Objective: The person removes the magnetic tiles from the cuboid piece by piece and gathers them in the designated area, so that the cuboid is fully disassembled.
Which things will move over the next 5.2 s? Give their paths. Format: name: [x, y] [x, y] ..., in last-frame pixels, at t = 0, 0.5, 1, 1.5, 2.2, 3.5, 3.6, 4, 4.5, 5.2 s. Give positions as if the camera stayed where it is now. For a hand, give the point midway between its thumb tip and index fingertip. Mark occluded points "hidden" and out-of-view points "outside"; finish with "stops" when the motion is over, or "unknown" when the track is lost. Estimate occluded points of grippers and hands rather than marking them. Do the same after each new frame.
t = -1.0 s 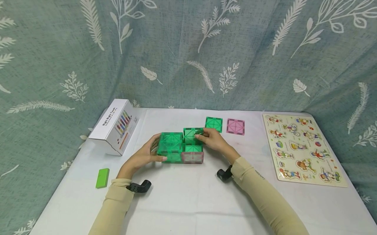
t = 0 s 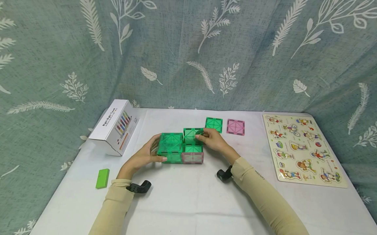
green square magnetic tile: [193, 136] [193, 136] [193, 135] [194, 136] [194, 135] [197, 132] [197, 131] [200, 131] [201, 133] [221, 126]
right hand: [194, 137] [191, 137] [191, 137] [192, 137] [193, 137] [193, 130] [193, 129] [197, 129] [200, 129] [219, 122]

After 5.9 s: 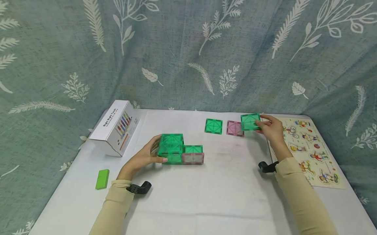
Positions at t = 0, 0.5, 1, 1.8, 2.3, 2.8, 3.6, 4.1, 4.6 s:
green square magnetic tile: [251, 122] [259, 126] [256, 128] [252, 130] stops
right hand: [251, 117] [259, 121] [257, 123] [253, 124] [239, 125] [210, 136] [187, 155] [184, 156] [182, 158]

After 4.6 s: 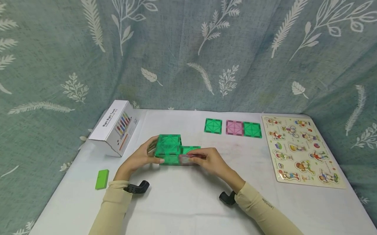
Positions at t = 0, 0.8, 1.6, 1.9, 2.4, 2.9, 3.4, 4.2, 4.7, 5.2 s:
right hand: [181, 158] [181, 159] [181, 161] [181, 162] [181, 166] [180, 166] [180, 166] [180, 168] [182, 166] [182, 164]

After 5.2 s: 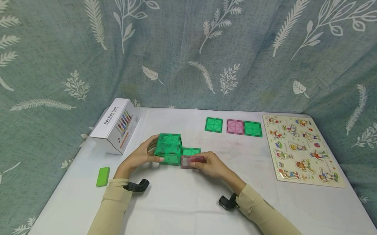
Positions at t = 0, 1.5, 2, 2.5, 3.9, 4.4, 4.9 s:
pink square magnetic tile: [193, 163] [196, 161] [207, 151] [212, 140] [211, 147] [211, 144] [211, 142]
green square magnetic tile: [191, 153] [190, 157] [186, 160] stops
right hand: [183, 162] [187, 160] [198, 150] [204, 140] [201, 149] [201, 147] [202, 145]

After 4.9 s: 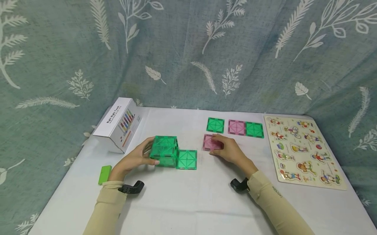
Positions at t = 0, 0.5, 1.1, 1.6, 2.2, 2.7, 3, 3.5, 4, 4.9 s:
right hand: [203, 145] [203, 145] [202, 145] [192, 149] [183, 157] [182, 158] stops

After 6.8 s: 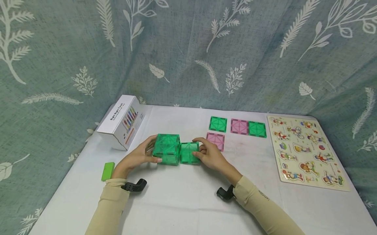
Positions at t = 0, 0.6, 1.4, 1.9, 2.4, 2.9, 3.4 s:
green square magnetic tile: [190, 153] [203, 145] [236, 140] [240, 144] stops
right hand: [185, 146] [200, 138] [234, 135] [239, 137] stops

